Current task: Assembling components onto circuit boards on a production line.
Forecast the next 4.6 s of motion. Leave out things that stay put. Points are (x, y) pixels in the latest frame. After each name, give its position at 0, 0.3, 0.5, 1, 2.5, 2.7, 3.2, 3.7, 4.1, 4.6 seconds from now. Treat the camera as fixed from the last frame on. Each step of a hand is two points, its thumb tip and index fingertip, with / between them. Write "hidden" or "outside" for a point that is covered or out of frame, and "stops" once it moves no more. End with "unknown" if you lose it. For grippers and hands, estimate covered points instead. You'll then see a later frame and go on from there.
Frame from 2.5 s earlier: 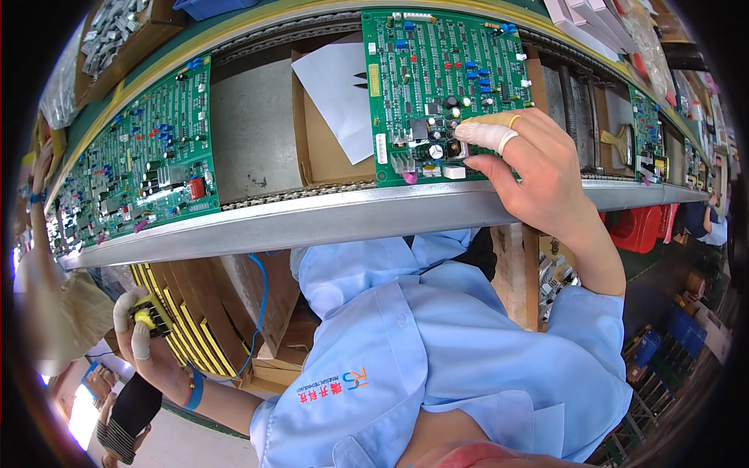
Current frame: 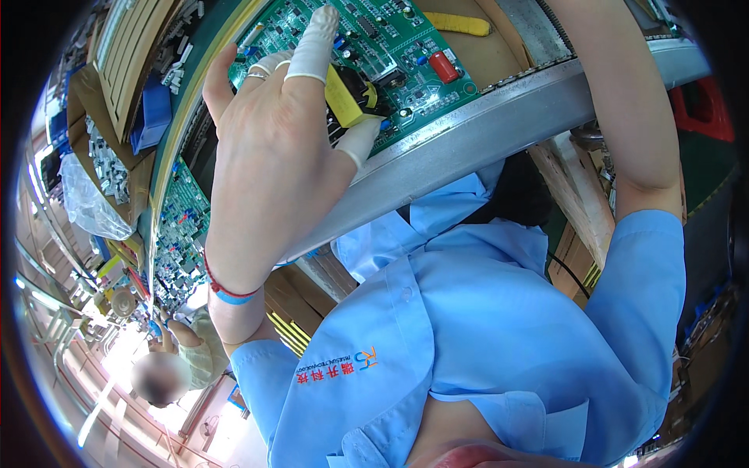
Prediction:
yellow and black transformer: (350, 96) (369, 96) hidden hidden hidden hidden hidden hidden hidden hidden
green circuit board: (357, 58) (357, 58) (357, 58) (334, 54) hidden outside stops
green circuit board: (185, 222) (185, 222) (185, 222) (204, 211) (251, 139) stops
small white connector: hidden hidden hidden hidden hidden hidden hidden hidden (172, 74) (223, 169)
left hand: (360, 126)/(357, 9) (358, 118)/(333, 16) (342, 152)/(290, 65) (172, 249)/(153, 243) (188, 105)/(175, 70) (197, 81)/(186, 53) (180, 64)/(179, 56) (177, 60)/(172, 41) (158, 112)/(153, 101) (208, 195)/(198, 174)

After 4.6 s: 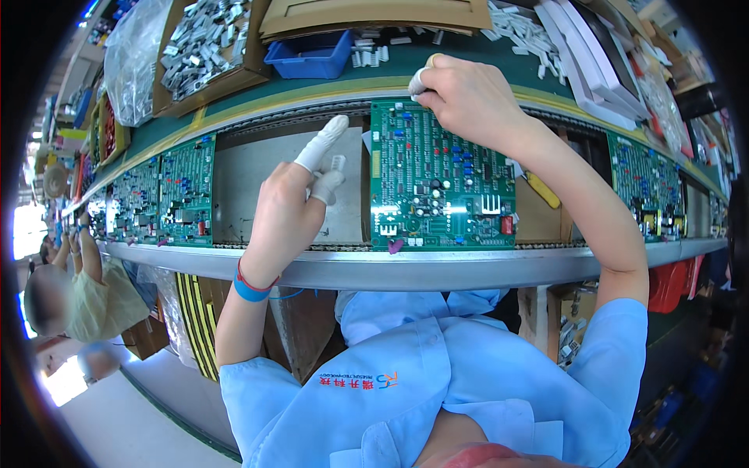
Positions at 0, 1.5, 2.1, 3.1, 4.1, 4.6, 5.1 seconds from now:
green circuit board: (187, 190) (187, 190) (187, 190) (187, 190) (203, 188) (291, 178) (293, 181)
small white connector: (338, 163) (379, 212) (379, 214) (382, 221) stops
long white connector: hidden hidden hidden hidden (511, 33) (260, 111) (260, 121)
small white connector: hidden hidden hidden hidden (163, 186) (235, 178) (203, 188)
left hand: (332, 175)/(341, 149) (370, 220)/(357, 224) (370, 217)/(356, 224) (389, 67)/(388, 59) (163, 192)/(166, 191) (228, 181)/(230, 178) (207, 194)/(207, 190)
right hand: (425, 96)/(424, 93) (522, 54)/(517, 41) (517, 58)/(523, 55) (526, 53)/(530, 47) (520, 42)/(520, 34) (282, 101)/(291, 93) (278, 109)/(282, 105)

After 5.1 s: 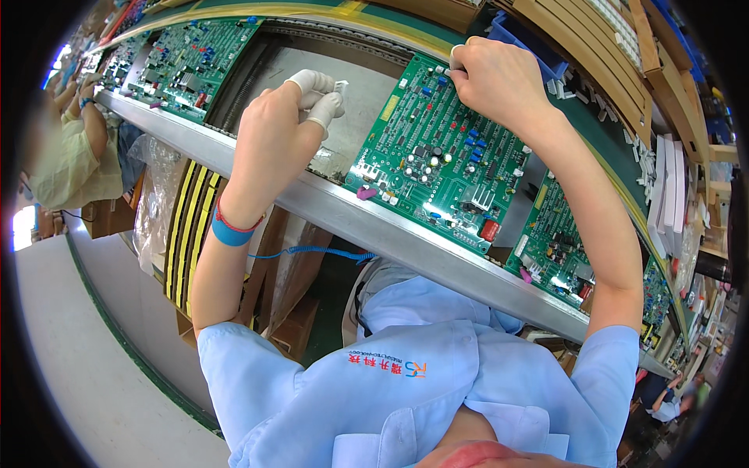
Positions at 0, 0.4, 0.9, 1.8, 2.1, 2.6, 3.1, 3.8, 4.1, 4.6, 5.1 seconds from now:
small white connector: (341, 90) (353, 133) (364, 155) (370, 167) stops
black cube component: hidden hidden hidden hidden hidden hidden hidden hidden (697, 237) (553, 252) (548, 247)
black cube component: hidden hidden hidden hidden hidden hidden hidden hidden hidden (562, 262) (582, 252)
small aluminium heat sink: hidden hidden hidden hidden hidden hidden hidden outside (490, 24) (538, 184) (516, 198)
left hand: (334, 100)/(329, 94) (343, 137)/(333, 137) (348, 157)/(332, 155) outside outside outside outside outside (468, 18)/(480, 2) (510, 175)/(536, 162) (489, 195)/(508, 183)
right hand: (462, 71)/(465, 69) (466, 75)/(464, 71) (507, 84)/(510, 74) (679, 212)/(685, 202) (684, 218)/(691, 209) (673, 228)/(677, 218) (670, 231)/(676, 217) (673, 234)/(679, 220) (691, 238)/(696, 230) (551, 265)/(563, 245) (544, 260)/(553, 243)

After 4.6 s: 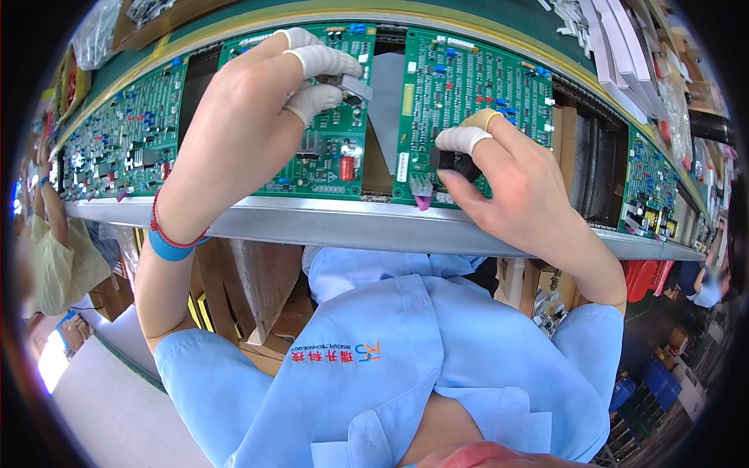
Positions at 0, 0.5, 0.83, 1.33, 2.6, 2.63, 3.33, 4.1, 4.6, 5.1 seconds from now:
black cube component: (466, 167) (488, 143) (503, 126) (527, 122) (485, 106) (480, 103) (257, 128) (257, 144) stops
small aluminium heat sink: (355, 89) (336, 118) (409, 155) (431, 157) stops
small aluminium heat sink: hidden hidden hidden hidden hidden hidden hidden (201, 161) (209, 152) (215, 147)
left hand: (323, 97)/(346, 66) (314, 130)/(327, 107) (387, 158)/(391, 140) (403, 160)/(421, 145) outside outside (146, 66)/(148, 52) (211, 152)/(210, 138) (216, 155)/(216, 144) (220, 151)/(225, 141)
right hand: (455, 175)/(456, 144) (452, 172)/(452, 147) (490, 141)/(477, 105) (517, 142)/(519, 105) (487, 120)/(478, 81) (480, 119)/(468, 80) (249, 139)/(224, 125) (312, 94)/(274, 63) (427, 77)/(408, 43) unknown

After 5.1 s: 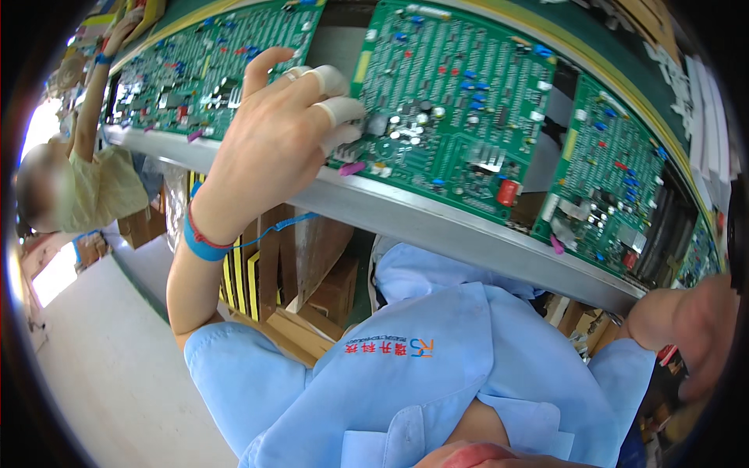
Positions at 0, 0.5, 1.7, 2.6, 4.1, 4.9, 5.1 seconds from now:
small aluminium heat sink: (353, 122) (376, 135) stops
white rectangular component: hidden hidden hidden hidden (590, 178) (588, 192) (588, 194)
white rectangular component: hidden hidden hidden hidden (566, 151) (565, 165) (571, 174)
left hand: (340, 123)/(352, 113) outside unknown

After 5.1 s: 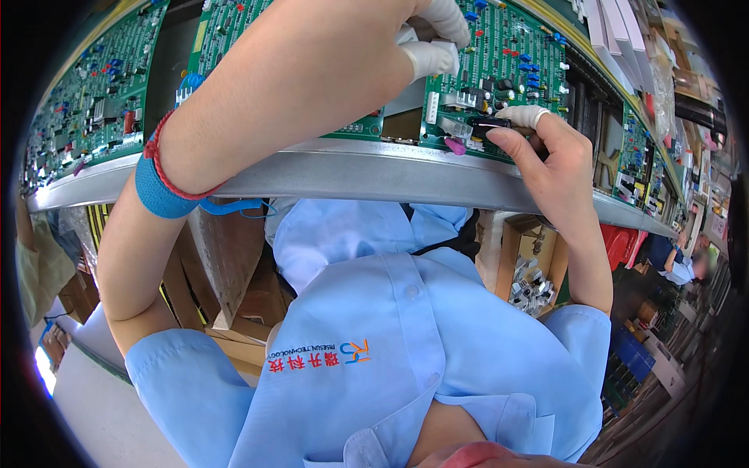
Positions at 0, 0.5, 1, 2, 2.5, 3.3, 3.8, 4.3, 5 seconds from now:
black cylindrical capacitor: (487, 124) (496, 135) (511, 135) stops
black cylindrical capacitor: hidden hidden (582, 145) (580, 181) (486, 115) (248, 89) (238, 94) hidden hidden
white rectangular component: (446, 57) (448, 61) (454, 94) (434, 126) hidden hidden hidden hidden hidden
white rectangular component: (414, 42) (440, 59) (463, 77) (365, 29) (314, 15) hidden hidden (210, 119) (262, 120)
left hand: (465, 51)/(453, 38) (466, 67)/(452, 49) (503, 109)/(515, 95) (488, 143)/(498, 132) (335, 27)/(346, 1) unknown
right hand: (493, 138)/(504, 118) (483, 139)/(514, 137) (539, 139)/(554, 110) (592, 159)/(586, 145) (506, 114)/(480, 81) (260, 97)/(253, 77) (266, 97)/(251, 86) (297, 66)/(285, 39) (412, 59)/(391, 34)

